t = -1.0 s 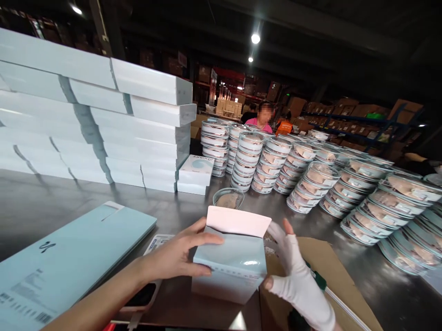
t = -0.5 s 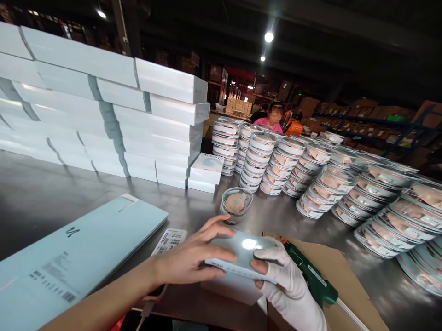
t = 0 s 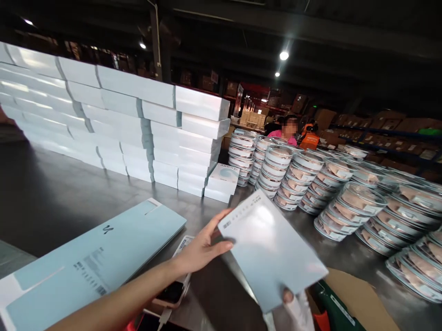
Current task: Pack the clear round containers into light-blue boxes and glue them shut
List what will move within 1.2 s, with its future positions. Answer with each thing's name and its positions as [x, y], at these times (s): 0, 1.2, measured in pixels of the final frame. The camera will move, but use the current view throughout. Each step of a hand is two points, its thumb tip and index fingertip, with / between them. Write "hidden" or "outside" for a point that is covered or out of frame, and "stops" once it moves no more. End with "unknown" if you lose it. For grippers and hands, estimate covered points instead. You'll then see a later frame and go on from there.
light-blue box: [271, 250] [229, 168]
light-blue box: [104, 253] [197, 266]
left hand: [229, 232]/[229, 209] [195, 230]/[191, 219]

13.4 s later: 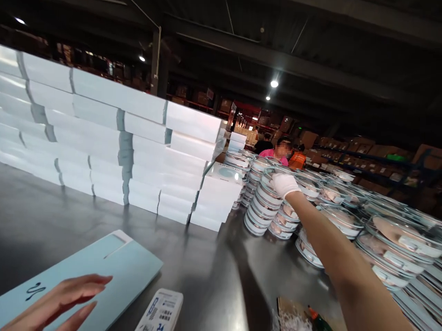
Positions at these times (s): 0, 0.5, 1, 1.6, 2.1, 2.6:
light-blue box: [86, 280] [86, 280] outside hidden outside outside
stack of clear round containers: [264, 204] [304, 256] [326, 253] stops
clear round container: [275, 177] [314, 222] [342, 221] stops
right hand: [269, 184]/[272, 179] [294, 211]/[300, 207] outside/[303, 330] outside outside outside/[323, 306]

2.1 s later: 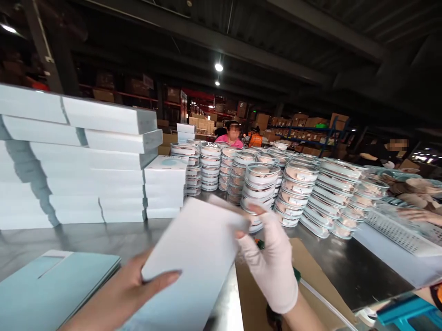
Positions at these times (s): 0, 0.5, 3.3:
light-blue box: [190, 267] [202, 261] [195, 322]
left hand: [179, 273]/[188, 246] [167, 239]/[182, 226] outside/[172, 306]
right hand: [238, 234]/[244, 215] [229, 239]/[232, 216] unknown

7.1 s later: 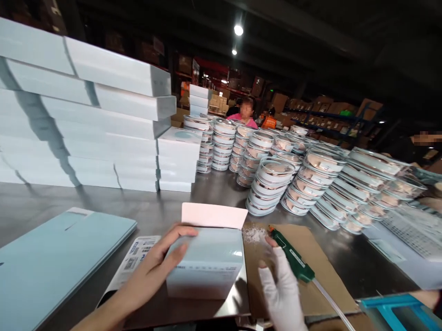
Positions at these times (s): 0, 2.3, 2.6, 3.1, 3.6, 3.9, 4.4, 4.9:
green hot glue gun: [293, 257] [284, 253] stops
light-blue box: [206, 257] [212, 248] [211, 250] [209, 252] [201, 157] [199, 118] [181, 124] [181, 124]
light-blue box: [59, 257] [59, 257] [59, 257] [59, 257] [59, 257] [59, 257] outside [151, 270]
left hand: [188, 244]/[195, 239] [192, 260]/[203, 232] [195, 257]/[196, 228] [199, 260]/[207, 245] [166, 218]/[167, 192] [30, 220]/[26, 214] outside [164, 260]/[163, 211]
right hand: [263, 263]/[267, 243] [284, 248]/[286, 241] [240, 251]/[247, 206] [228, 256]/[223, 237] unknown

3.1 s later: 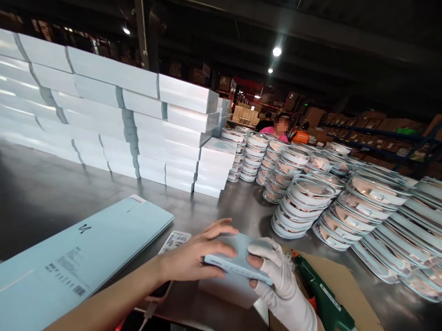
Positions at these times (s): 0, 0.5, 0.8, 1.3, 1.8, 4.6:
light-blue box: [236, 268] [238, 170] [238, 134] [222, 138] stops
light-blue box: [86, 250] [86, 250] [86, 250] [69, 239] [189, 272] [227, 313]
left hand: [227, 274]/[235, 259] [202, 223]/[204, 198] [111, 203]/[109, 198] [87, 195]/[71, 197] [199, 265]/[203, 217] outside/[222, 292]

